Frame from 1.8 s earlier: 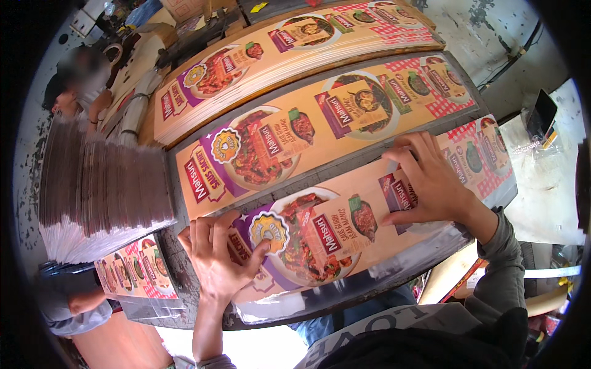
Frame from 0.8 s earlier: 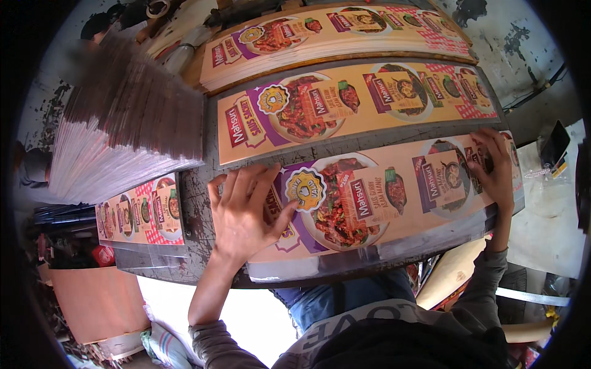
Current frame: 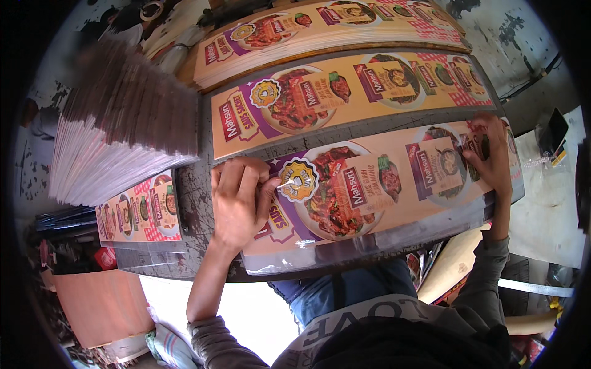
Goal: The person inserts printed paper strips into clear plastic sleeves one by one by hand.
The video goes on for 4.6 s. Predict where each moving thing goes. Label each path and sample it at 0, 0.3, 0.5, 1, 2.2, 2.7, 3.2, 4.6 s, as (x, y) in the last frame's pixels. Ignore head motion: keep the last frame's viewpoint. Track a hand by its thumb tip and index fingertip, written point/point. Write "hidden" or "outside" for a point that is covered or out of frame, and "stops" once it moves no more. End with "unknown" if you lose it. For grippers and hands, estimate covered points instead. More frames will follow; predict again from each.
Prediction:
printed Mahsuri paper strip: (377, 183) (379, 182) (378, 183) (378, 187) (379, 195) (379, 197) (379, 198) (387, 198)
left hand: (274, 179)/(264, 177) (275, 179)/(262, 176) (276, 176)/(263, 175) (271, 175)/(262, 174) (275, 175)/(264, 175) (275, 173)/(266, 172) (255, 173)/(248, 174) (258, 173)/(248, 174)
right hand: (464, 151)/(475, 125) (473, 139)/(479, 127) (473, 138)/(479, 129) (472, 136)/(480, 130) (472, 135)/(481, 131) (475, 133)/(481, 130) (495, 127)/(500, 125) (282, 293)/(273, 220)

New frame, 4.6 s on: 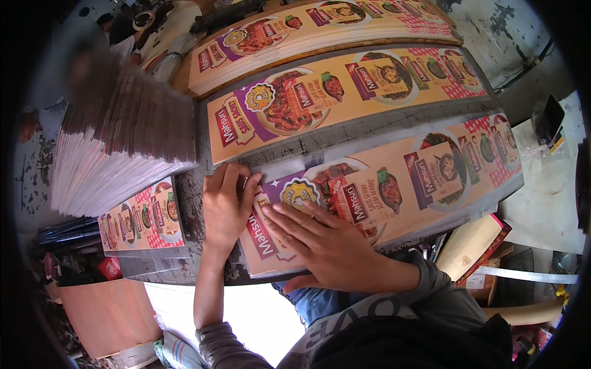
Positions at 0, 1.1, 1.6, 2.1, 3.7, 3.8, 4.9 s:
printed Mahsuri paper strip: (383, 194) (373, 194) (370, 196) (372, 195) (375, 191) (374, 191) (341, 76)
clear plastic sleeve: (383, 189) (373, 190) (369, 192) (371, 190) (375, 187) (374, 187) (341, 74)
left hand: (256, 177)/(245, 178) (257, 177)/(241, 183) (250, 181)/(237, 182) (245, 245)/(230, 227) (240, 260)/(221, 221) (240, 260)/(221, 221) (192, 149)/(186, 120)
right hand: (284, 292)/(272, 221) (485, 136)/(490, 113) (492, 126)/(497, 110) (512, 137)/(514, 132) (364, 263)/(383, 225) (372, 259)/(389, 222) (498, 79)/(494, 72)

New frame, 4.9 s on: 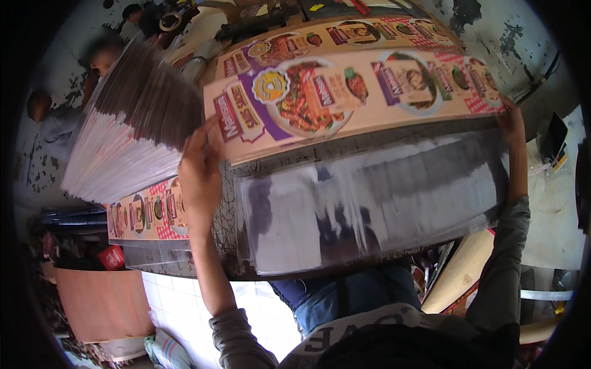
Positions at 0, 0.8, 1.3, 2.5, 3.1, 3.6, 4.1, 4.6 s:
printed Mahsuri paper strip: (356, 92) (345, 102) stops
clear plastic sleeve: (356, 90) (346, 101) (341, 97) stops
printed Mahsuri paper strip: (322, 38) (322, 38) (322, 38) (321, 43) (326, 71) (383, 207) (368, 182) (262, 92)
left hand: (213, 148)/(209, 120) (259, 163)/(246, 132) (254, 156)/(246, 134) (254, 149)/(257, 140) (258, 154)/(259, 142) (260, 230)/(255, 214) (269, 231)/(257, 212) (272, 204)/(266, 183)
right hand: (504, 99)/(500, 93) (487, 106)/(484, 95) (454, 82)/(452, 65) (381, 47)/(379, 39) (455, 88)/(446, 70) (443, 218)/(449, 170) (438, 142)/(451, 102) (343, 57)/(344, 13)

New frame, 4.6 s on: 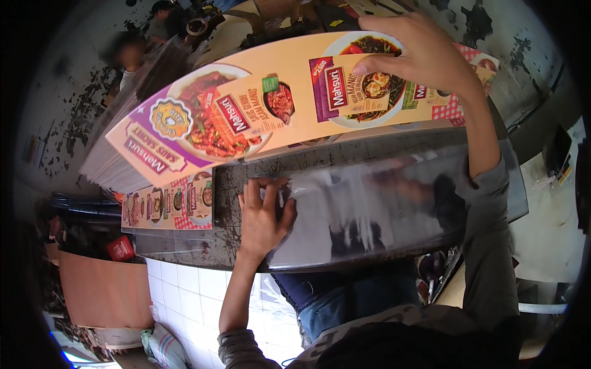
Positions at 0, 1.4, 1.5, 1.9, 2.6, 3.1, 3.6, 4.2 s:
printed Mahsuri paper strip: (291, 97) (388, 136) (388, 136) (388, 138) (386, 158) (385, 159) (385, 153) (374, 158)
clear plastic sleeve: (383, 208) (381, 219) (378, 219) (377, 219) (379, 224) (383, 216) stops
left hand: (289, 202)/(285, 182) (258, 206)/(253, 190) (251, 204)/(243, 186) (250, 200)/(243, 189) (251, 196)/(245, 187) (301, 183)/(280, 147) (318, 186)/(304, 143) (286, 178)/(275, 148)
right hand: (359, 72)/(360, 33) (438, 120)/(443, 99) (439, 121)/(443, 100) (433, 118)/(445, 106) (426, 136)/(435, 123) (457, 161)/(459, 118) (466, 156)/(474, 122) (468, 158)/(469, 124)

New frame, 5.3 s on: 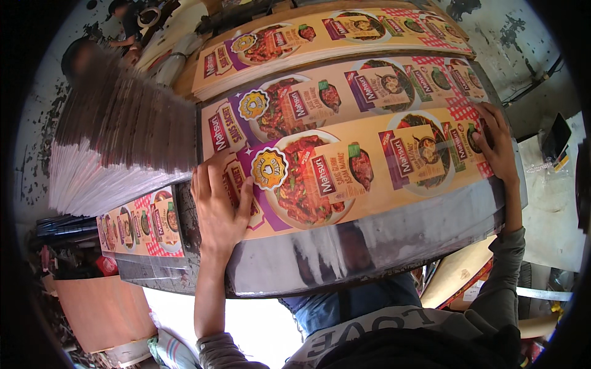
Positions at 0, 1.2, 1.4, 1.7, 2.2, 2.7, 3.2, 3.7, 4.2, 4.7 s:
printed Mahsuri paper strip: (363, 166) (369, 194) (370, 199) (370, 204) (371, 204) (371, 210) (371, 216) stops
clear plastic sleeve: (371, 232) (371, 232) (371, 232) (371, 232) (375, 227) (373, 220) stops
left hand: (244, 181)/(227, 156) (231, 176)/(220, 175) (234, 175)/(225, 179) (239, 181)/(228, 184) (251, 216)/(237, 186) (256, 221)/(233, 194) (250, 219)/(231, 207) (239, 209)/(233, 205) (238, 206)/(232, 205) (234, 201)/(230, 200)
right hand: (476, 133)/(476, 105) (475, 135)/(480, 115) (475, 134)/(482, 119) (475, 137)/(481, 120) (480, 148)/(482, 121) (481, 151)/(486, 125) (480, 150)/(486, 129) (482, 145)/(488, 134) (481, 139)/(487, 131) (479, 135)/(489, 134)

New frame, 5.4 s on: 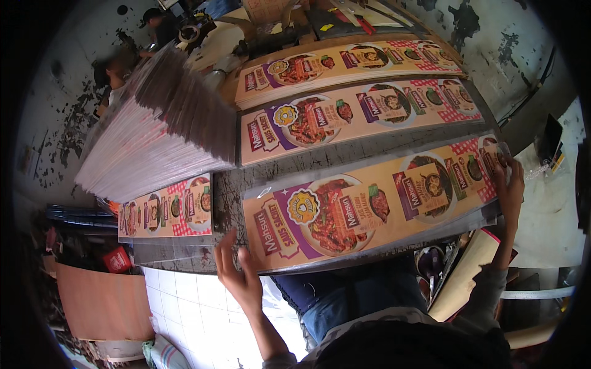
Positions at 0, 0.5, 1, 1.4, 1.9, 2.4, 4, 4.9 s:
printed Mahsuri paper strip: (379, 203) (377, 203) (378, 200) (379, 192) (361, 114) stops
clear plastic sleeve: (379, 198) (377, 199) (378, 196) (379, 189) (361, 112) stops
printed Mahsuri paper strip: (334, 62) (334, 62) (334, 62) (334, 62) (334, 62) (334, 62) (391, 120) (393, 104)
left hand: (246, 245)/(235, 230) (244, 253)/(240, 240) (245, 249)/(230, 229) (238, 247)/(215, 226) (271, 194)/(258, 166) (295, 180)/(283, 157) (236, 139)/(262, 137) (285, 204)/(261, 176)
right hand: (498, 166)/(504, 155) (510, 169)/(513, 164) (529, 168)/(521, 157) (526, 164)/(519, 151) (491, 135)/(491, 120) (479, 130)/(480, 111) (458, 142)/(450, 126) (442, 92)/(459, 67)

